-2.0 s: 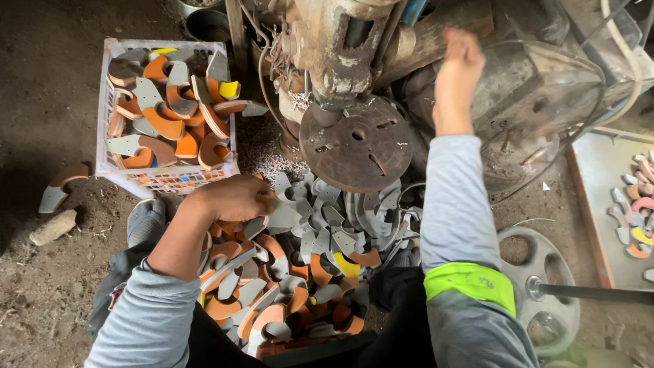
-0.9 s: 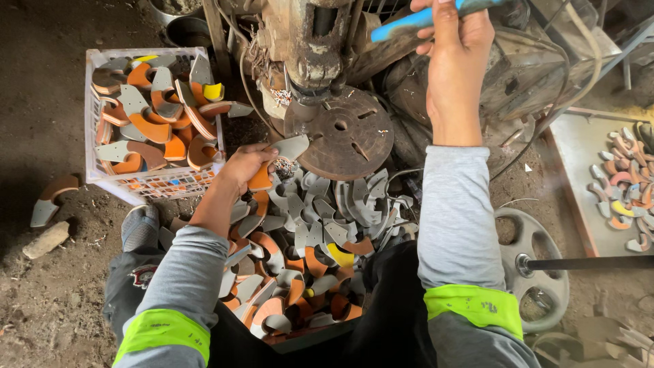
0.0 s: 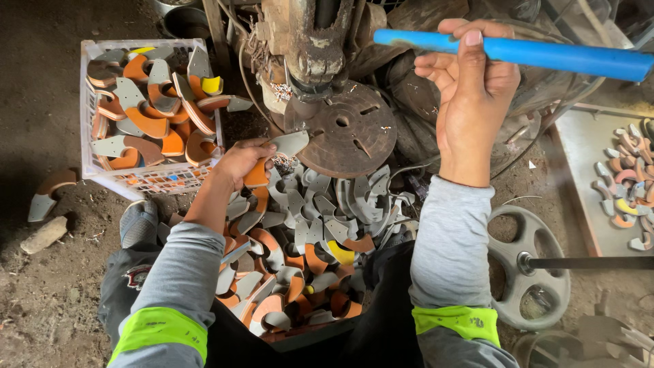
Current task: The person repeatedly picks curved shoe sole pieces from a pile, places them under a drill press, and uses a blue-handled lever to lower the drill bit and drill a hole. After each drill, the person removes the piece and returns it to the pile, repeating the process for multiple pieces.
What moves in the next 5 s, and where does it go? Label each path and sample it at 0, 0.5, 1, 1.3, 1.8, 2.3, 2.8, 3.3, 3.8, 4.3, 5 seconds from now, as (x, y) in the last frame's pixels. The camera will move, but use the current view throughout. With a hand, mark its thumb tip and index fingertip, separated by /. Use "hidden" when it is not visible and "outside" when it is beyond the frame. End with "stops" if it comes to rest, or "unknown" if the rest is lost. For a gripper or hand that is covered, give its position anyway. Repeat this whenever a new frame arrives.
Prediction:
blue drill press lever: (513, 52) (509, 52) (509, 49) (510, 49) (506, 48) (504, 51) (494, 53) (487, 53) (487, 54) (489, 64) (460, 101)
right hand: (473, 34)/(464, 33) (471, 32)/(459, 33) (472, 31)/(460, 31) (473, 31)/(461, 32) (473, 32)/(461, 32) (473, 35)/(461, 37) (469, 38)/(459, 38) (469, 38)/(459, 39) (469, 39)/(459, 39) (466, 53)/(460, 50) (470, 93)/(453, 101)

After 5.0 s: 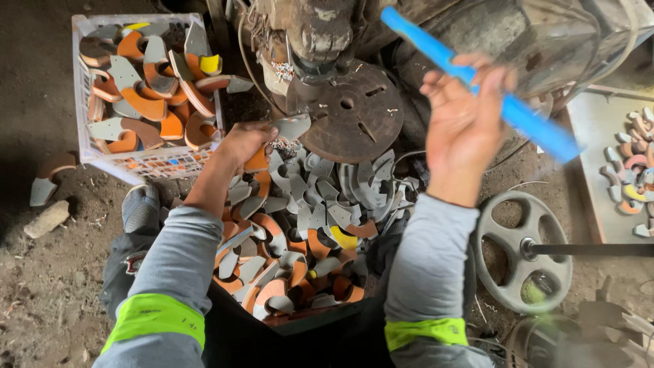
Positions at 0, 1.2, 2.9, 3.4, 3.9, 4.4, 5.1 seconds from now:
blue drill press lever: (478, 83) (523, 31) outside outside outside outside (532, 10)
curved orange-grey sole piece: (276, 137) (292, 130) (268, 105) (261, 138) (285, 126) stops
left hand: (277, 131)/(279, 130) (296, 123)/(297, 133) (262, 101)/(267, 105) (259, 131)/(257, 141) (282, 120)/(286, 128) (284, 115)/(288, 120) (284, 116)/(290, 123)
right hand: (489, 74)/(469, 83) (525, 26)/(507, 24) outside outside outside outside (510, 8)/outside

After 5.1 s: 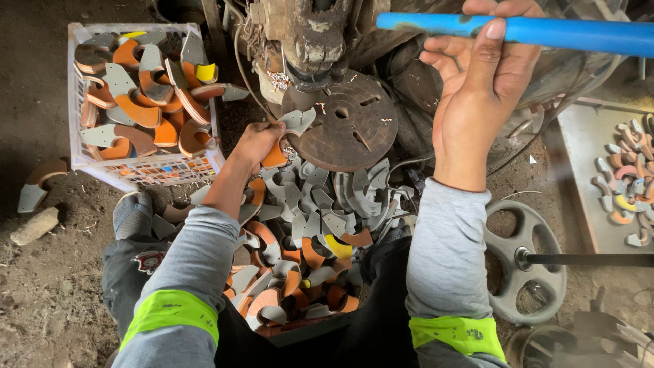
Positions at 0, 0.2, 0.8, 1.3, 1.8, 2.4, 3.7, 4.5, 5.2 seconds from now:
blue drill press lever: (516, 31) (518, 26) (513, 61) (388, 103) (415, 10) (508, 70) (516, 70) (519, 34) (512, 31)
curved orange-grey sole piece: (286, 132) (287, 132) (286, 131) (293, 127) (280, 171) (151, 79) (156, 35) stops
curved orange-grey sole piece: hidden hidden hidden hidden hidden hidden (293, 193) (280, 147) (276, 142)
left hand: (283, 125)/(289, 132) (284, 126)/(290, 133) (286, 124)/(289, 132) (287, 123)/(287, 128) (280, 164)/(275, 175) (140, 61)/(151, 63) (293, 193)/(291, 195) (280, 139)/(283, 145) (275, 136)/(278, 141)
right hand: (496, 29)/(498, 18) (499, 23)/(499, 12) (486, 53)/(487, 44) (409, 133)/(399, 128) outside (484, 63)/(488, 51) (477, 65)/(485, 43) (492, 38)/(501, 20) (497, 36)/(502, 21)

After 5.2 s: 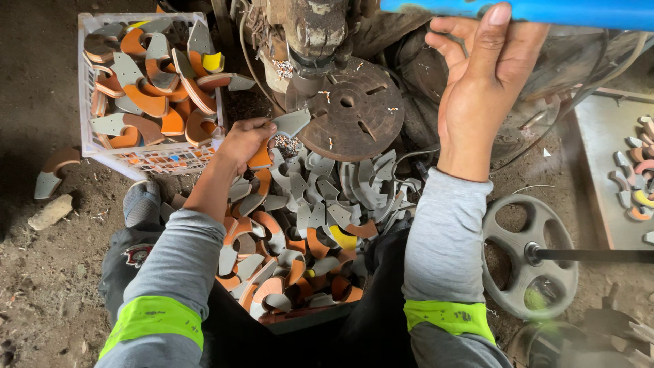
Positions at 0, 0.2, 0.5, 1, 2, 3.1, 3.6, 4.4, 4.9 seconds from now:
blue drill press lever: (516, 9) (516, 11) (511, 16) (512, 20) (452, 99) (511, 26) (508, 38) (506, 41) (505, 42)
curved orange-grey sole piece: (277, 133) (275, 133) (273, 133) (271, 132) (271, 136) (283, 126) stops
left hand: (275, 126)/(278, 131) (275, 126)/(278, 133) (276, 126)/(280, 132) (276, 126)/(280, 131) (276, 128)/(279, 135) (288, 121)/(291, 128) stops
right hand: (499, 15)/outside (501, 17)/outside (496, 22)/outside (497, 27)/(514, 0) (466, 85)/(450, 90) (501, 23)/(496, 7) (495, 36)/(491, 23) (492, 39)/(489, 24) (491, 41)/(486, 29)

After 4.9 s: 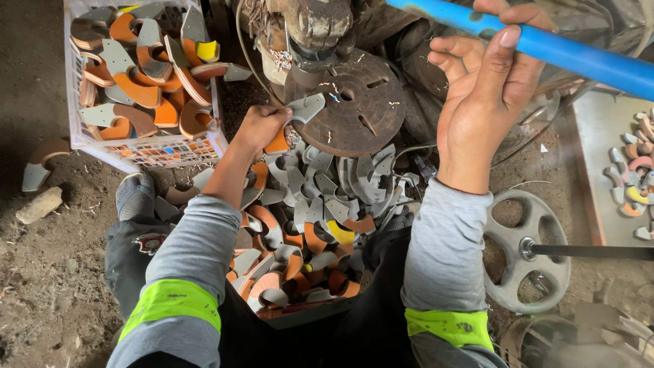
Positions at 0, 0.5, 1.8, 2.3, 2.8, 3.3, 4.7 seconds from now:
blue drill press lever: (523, 41) (524, 44) (575, 42) (616, 54) (621, 60) (580, 47) (535, 2)
curved orange-grey sole piece: (291, 118) (292, 119) (284, 201) (361, 208) stops
curved orange-grey sole piece: hidden hidden hidden hidden hidden (300, 194) (275, 131)
left hand: (291, 111)/(294, 120) (292, 112)/(294, 122) (278, 196)/(270, 198) (271, 219)/(275, 204) (268, 221)/(273, 214) (292, 196)/(288, 194) (278, 123)/(283, 120)
right hand: (510, 39)/(504, 26) (513, 42)/(505, 31) (506, 39)/(510, 26) (506, 38)/(501, 37) (502, 42)/(502, 32) (502, 38)/(501, 33) (526, 18)/outside

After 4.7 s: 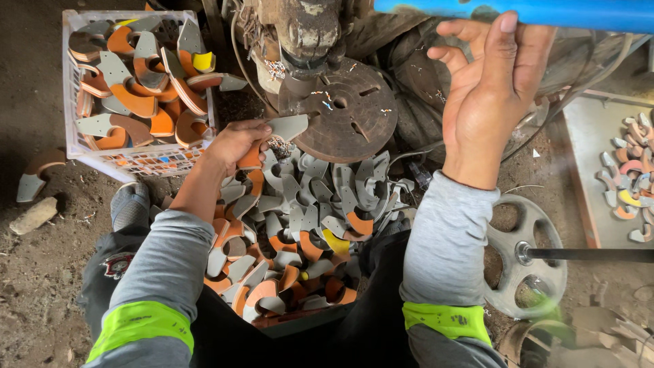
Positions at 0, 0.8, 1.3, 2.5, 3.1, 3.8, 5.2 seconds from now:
blue drill press lever: (516, 10) (502, 25) (497, 33) (439, 97) (524, 14) (506, 28) (497, 39)
curved orange-grey sole piece: (270, 137) (267, 134) (267, 134) (270, 132) (278, 136) (285, 130) (286, 130)
left hand: (272, 129)/(278, 126) (267, 127)/(273, 124) (268, 127)/(271, 134) (271, 126)/(274, 132) (278, 131)/(276, 140) (287, 123)/(285, 134) (287, 123)/(289, 134)
right hand: (508, 25)/(517, 2) (508, 36)/(509, 15) (500, 39)/(498, 26) (463, 104)/(451, 103) (525, 22)/(533, 10) (497, 42)/(521, 16) (491, 47)/(504, 31)

